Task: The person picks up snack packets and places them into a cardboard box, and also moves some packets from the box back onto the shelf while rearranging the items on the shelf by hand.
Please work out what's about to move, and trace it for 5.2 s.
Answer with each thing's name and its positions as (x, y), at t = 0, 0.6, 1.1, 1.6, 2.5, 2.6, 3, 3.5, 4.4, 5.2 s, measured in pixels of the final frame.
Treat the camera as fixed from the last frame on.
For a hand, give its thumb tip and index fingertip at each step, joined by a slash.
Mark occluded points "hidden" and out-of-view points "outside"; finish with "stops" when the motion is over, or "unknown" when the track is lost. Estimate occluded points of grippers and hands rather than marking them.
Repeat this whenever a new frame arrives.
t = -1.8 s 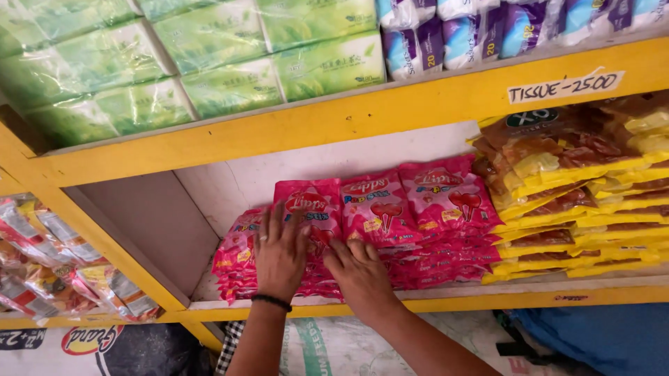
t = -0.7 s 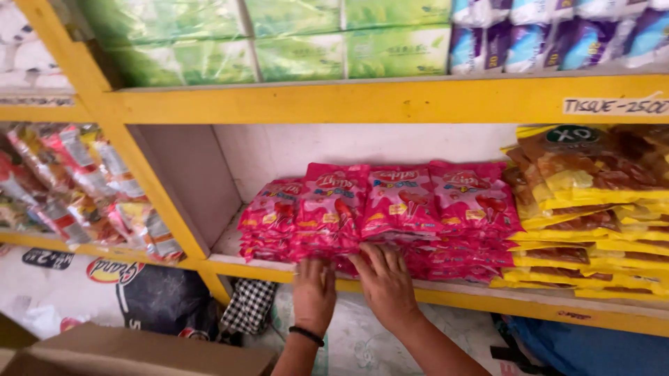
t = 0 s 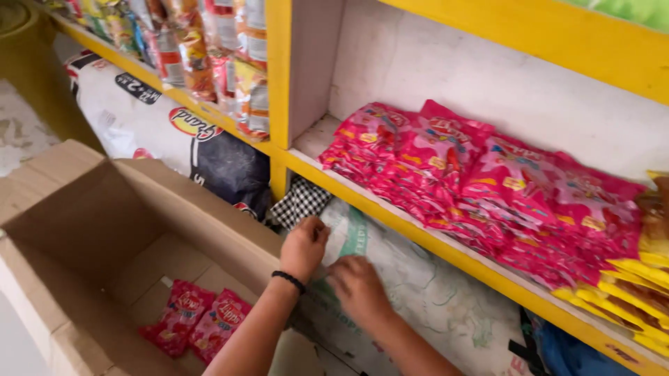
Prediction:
pink Lipps lollipop packet: (221, 326) (221, 326) (221, 326) (219, 298) (209, 259) (206, 253) (248, 261) (268, 248) (364, 147) (402, 109)
left hand: (325, 228)/(319, 229) (217, 300)/(213, 301) (220, 305)/(212, 308) (217, 316)/(218, 328) (200, 266)/(194, 265) (189, 267)/(189, 262) (225, 284)/(223, 270) (248, 270)/(255, 244) (355, 156)/(356, 137) (394, 111)/(390, 87)
right hand: (333, 276)/(331, 267) (222, 303)/(220, 286) (234, 317)/(240, 310) (228, 308)/(239, 307) (236, 293)/(261, 302) (234, 289)/(255, 290) (246, 280)/(247, 263) (271, 260)/(271, 240) (398, 188)/(441, 150) (396, 142)/(404, 123)

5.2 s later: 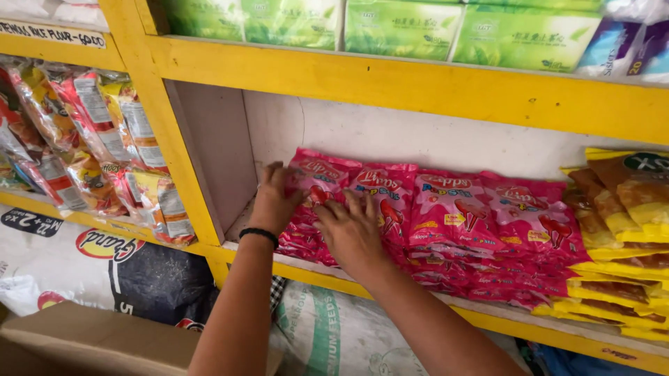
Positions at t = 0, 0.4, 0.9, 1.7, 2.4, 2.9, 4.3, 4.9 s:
pink Lipps lollipop packet: (317, 184) (307, 202) stops
pink Lipps lollipop packet: outside outside outside outside outside outside (302, 353) (501, 292)
left hand: (305, 193)/(294, 172) (296, 227)/(285, 210) (242, 346)/(235, 354) outside outside outside (244, 316)/(259, 316) (459, 325)/(442, 278)
right hand: (314, 227)/(316, 206) (316, 249)/(313, 220) outside outside outside outside outside/(344, 375) (542, 341)/(534, 326)

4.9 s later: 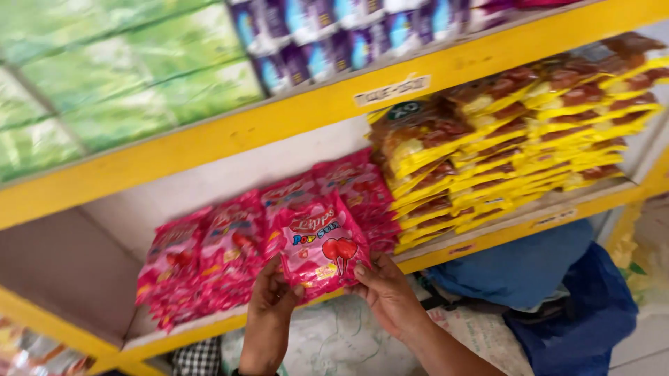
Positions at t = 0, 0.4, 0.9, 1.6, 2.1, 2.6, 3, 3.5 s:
pink Lipps lollipop packet: (319, 247) (348, 186) (348, 181) (307, 205) hidden hidden hidden hidden
left hand: (302, 289)/(284, 257) (322, 213)/(310, 185) (335, 213)/(323, 185) (263, 310)/(261, 318) outside outside outside outside
right hand: (362, 266)/(359, 258) (370, 206)/(373, 190) (375, 198)/(379, 180) (315, 320)/(309, 308) outside outside outside outside

